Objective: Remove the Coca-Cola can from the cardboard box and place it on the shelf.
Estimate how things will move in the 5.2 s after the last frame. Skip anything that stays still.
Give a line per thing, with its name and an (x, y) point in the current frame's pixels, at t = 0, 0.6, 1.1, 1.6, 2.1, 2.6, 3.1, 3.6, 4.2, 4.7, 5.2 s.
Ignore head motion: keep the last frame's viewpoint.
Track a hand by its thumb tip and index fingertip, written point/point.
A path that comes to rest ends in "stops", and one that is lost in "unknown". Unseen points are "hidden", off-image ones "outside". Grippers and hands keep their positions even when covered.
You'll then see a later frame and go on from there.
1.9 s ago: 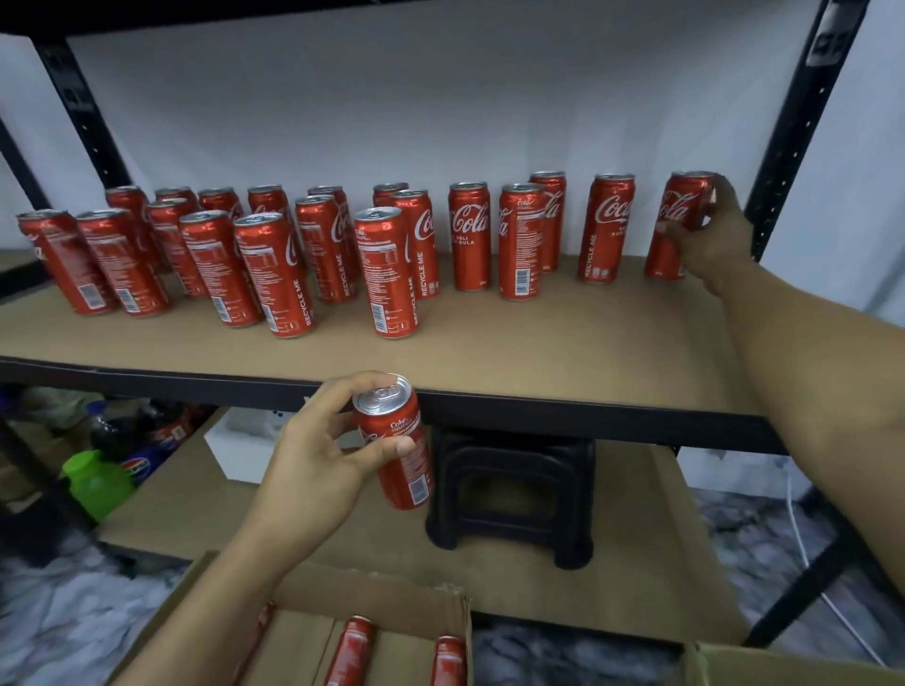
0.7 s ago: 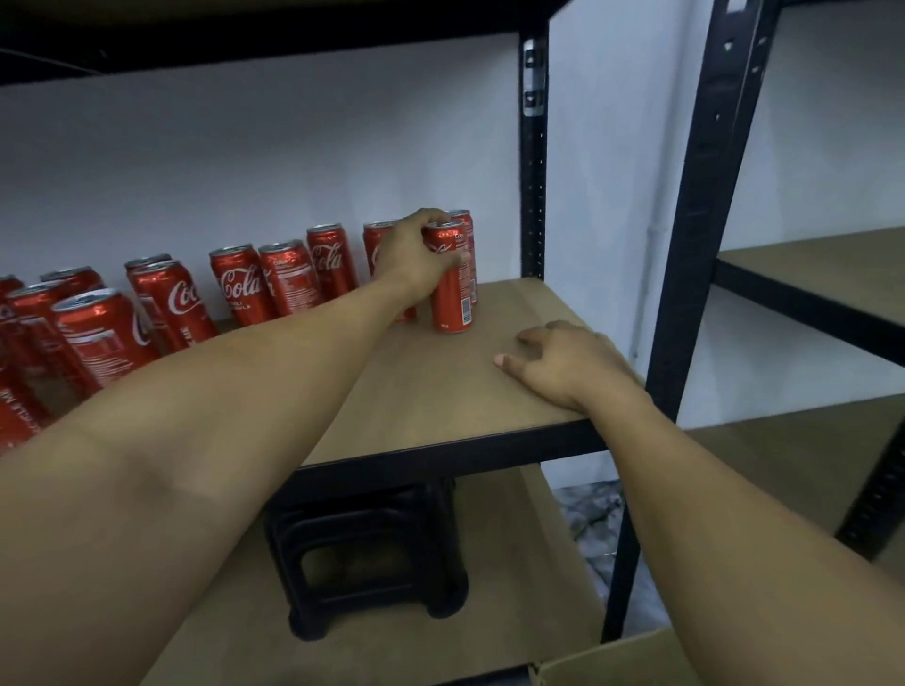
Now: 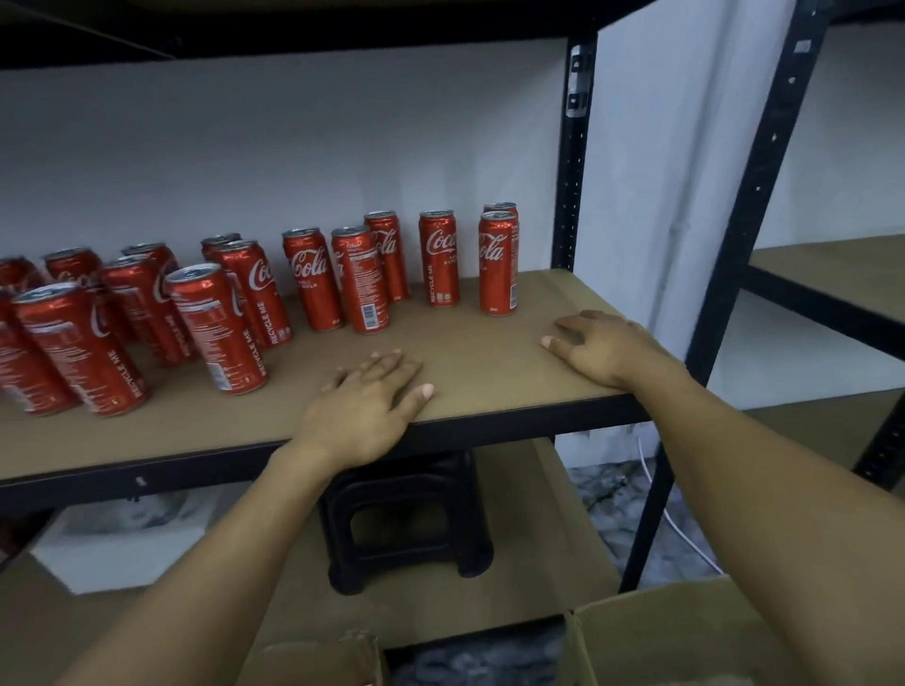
red Coca-Cola can: outside outside outside outside outside (276, 648) (451, 293) (444, 271) (436, 273) stops
red Coca-Cola can: hidden outside outside outside outside outside (151, 614) (187, 571) (250, 429) (329, 311) (333, 300)
left hand: (428, 384)/(417, 353) (211, 632)/(222, 569) outside outside outside outside (158, 640)/(107, 559) (178, 605)/(128, 532) (234, 464)/(173, 380) (343, 314)/(283, 269) (346, 356)/(299, 305)
right hand: (546, 332)/(557, 321) (295, 608)/(318, 535) outside outside outside outside/(237, 606) (352, 374)/(407, 268) (396, 315)/(431, 245) (416, 360)/(438, 338) stops

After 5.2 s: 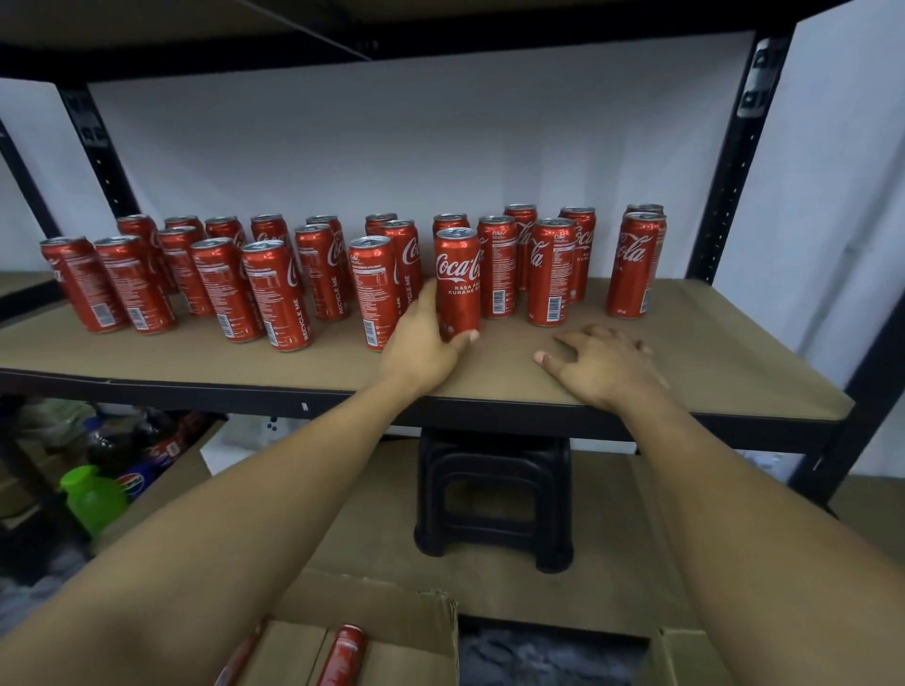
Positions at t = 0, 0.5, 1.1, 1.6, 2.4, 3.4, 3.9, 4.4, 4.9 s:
red Coca-Cola can: outside outside outside outside (318, 681) (608, 294) (611, 278) stops
red Coca-Cola can: outside outside outside outside (248, 670) (337, 517) (364, 489) (487, 310) (521, 292)
left hand: (479, 332)/(443, 281) (344, 494)/(351, 448) outside outside outside/(242, 623) (347, 540)/(326, 468) (385, 507)/(354, 433) (523, 315)/(475, 244) (559, 292)/(503, 246)
right hand: (539, 349)/(560, 330) (434, 429)/(449, 389) outside outside outside/(339, 620) (586, 295)/(630, 230) (581, 324)/(642, 260) (588, 349)/(619, 337) (586, 346)/(632, 329)

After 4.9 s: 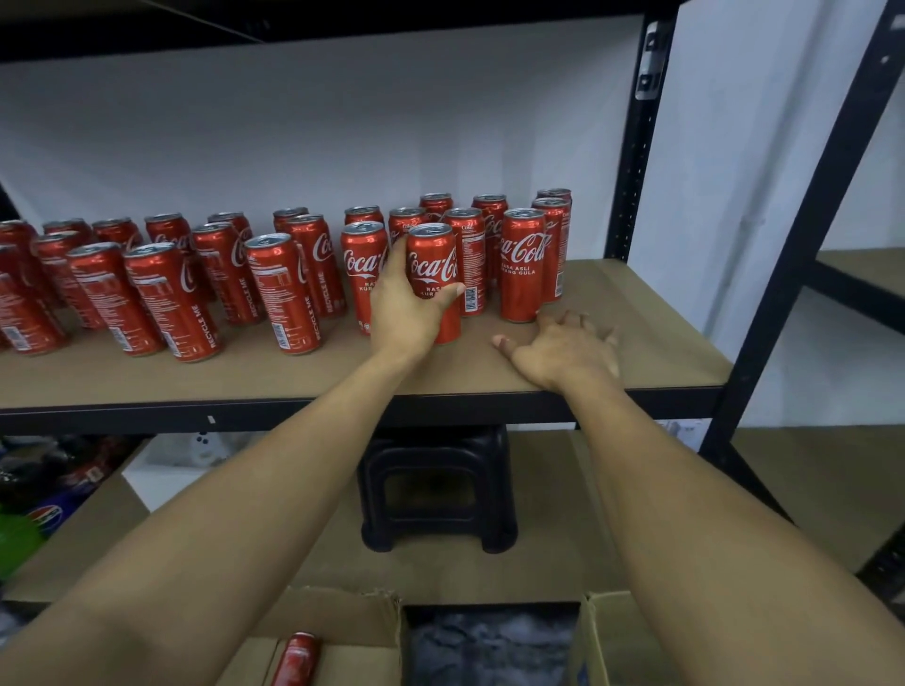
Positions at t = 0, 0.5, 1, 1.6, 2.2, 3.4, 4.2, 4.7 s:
red Coca-Cola can: (296, 663) (296, 663) (296, 663) outside outside outside (33, 317) (33, 317)
red Coca-Cola can: outside outside outside outside outside (57, 680) outside outside
left hand: (465, 281)/(408, 237) (397, 387)/(388, 357) (226, 645)/(229, 598) outside outside outside/(43, 632) outside outside
right hand: (498, 333)/(546, 312) (496, 336)/(539, 322) (312, 580)/(335, 525) outside/(295, 665) outside/(331, 681) outside (31, 395)/(77, 380) (41, 397)/(97, 381)

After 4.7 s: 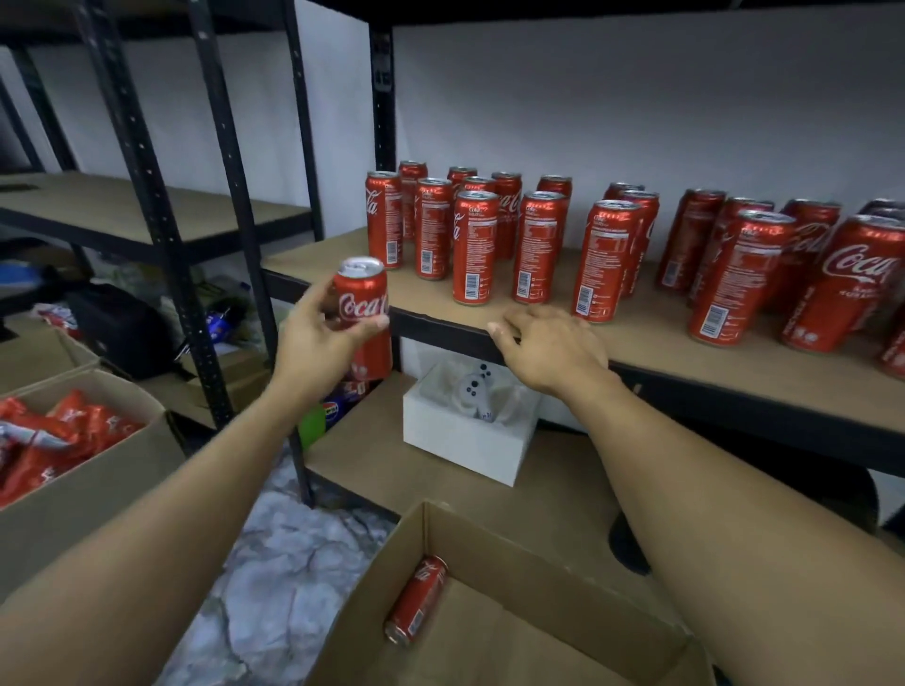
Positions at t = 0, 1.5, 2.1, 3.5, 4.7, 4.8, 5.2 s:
red Coca-Cola can: (363, 318) (349, 223) (349, 223) (349, 223) hidden hidden hidden
red Coca-Cola can: outside outside outside (684, 597) outside outside outside
red Coca-Cola can: (416, 598) (416, 598) (422, 595) (507, 585) (784, 510) (845, 491) outside
left hand: (387, 321)/(354, 275) (427, 547)/(424, 525) (438, 635)/(412, 587) (523, 637)/(507, 559) (822, 567)/(779, 468) (889, 550)/(837, 446) outside
right hand: (496, 320)/(509, 318) (515, 531)/(519, 478) outside (649, 598)/(681, 541) outside outside outside

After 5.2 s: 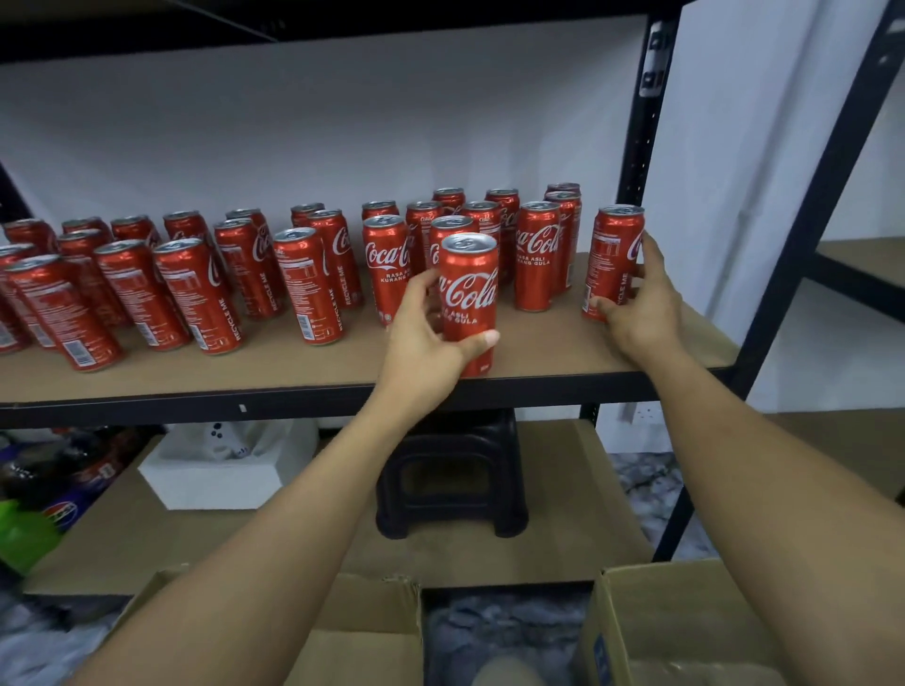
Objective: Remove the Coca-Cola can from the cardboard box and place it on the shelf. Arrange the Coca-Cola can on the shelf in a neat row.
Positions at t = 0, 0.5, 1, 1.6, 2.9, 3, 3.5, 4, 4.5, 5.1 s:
red Coca-Cola can: (468, 304) (521, 279) stops
shallow open cardboard box: (290, 648) (290, 648) (290, 648) (290, 648) outside outside outside outside outside hidden
left hand: (498, 334)/(447, 271) (552, 304)/(496, 254) (518, 356)/(493, 302) (196, 620)/(211, 577) outside outside outside outside outside outside
right hand: (593, 299)/(645, 233) (606, 290)/(661, 237) (600, 295)/(663, 246) (381, 652)/(408, 591) outside outside outside outside unknown

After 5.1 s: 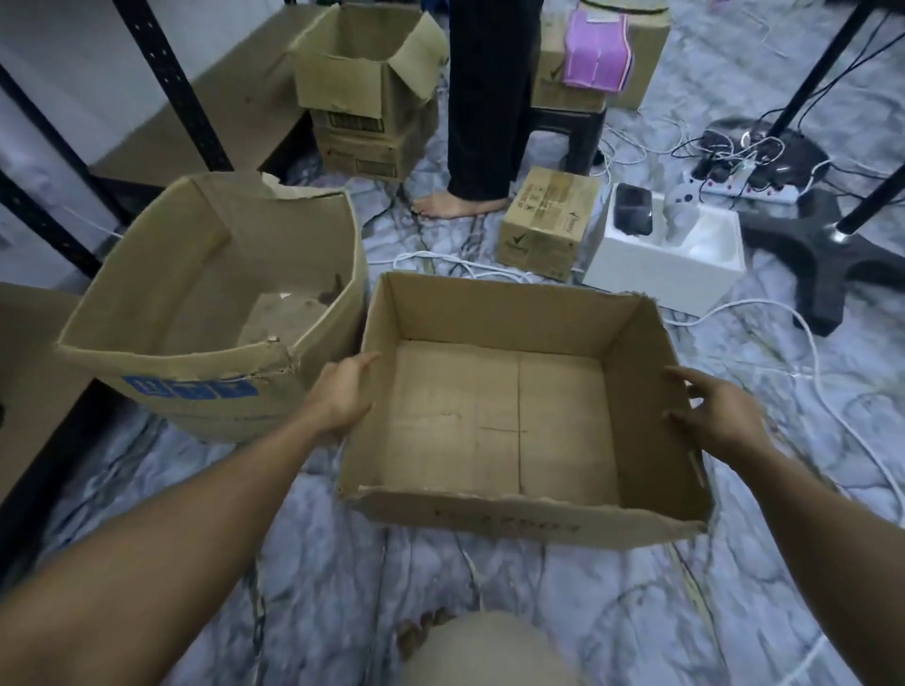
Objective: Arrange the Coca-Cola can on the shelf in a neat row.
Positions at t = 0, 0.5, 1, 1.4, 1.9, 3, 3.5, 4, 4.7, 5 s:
shallow open cardboard box: (516, 413) (495, 368) (482, 391) (482, 391) hidden hidden hidden hidden hidden hidden
left hand: (371, 410)/(373, 356) (371, 352)/(371, 308) (311, 414)/(305, 360) outside outside unknown
right hand: (669, 416)/(666, 374) (634, 392)/(647, 345) (436, 408)/(448, 349) (25, 459)/(67, 359) outside outside outside outside outside outside

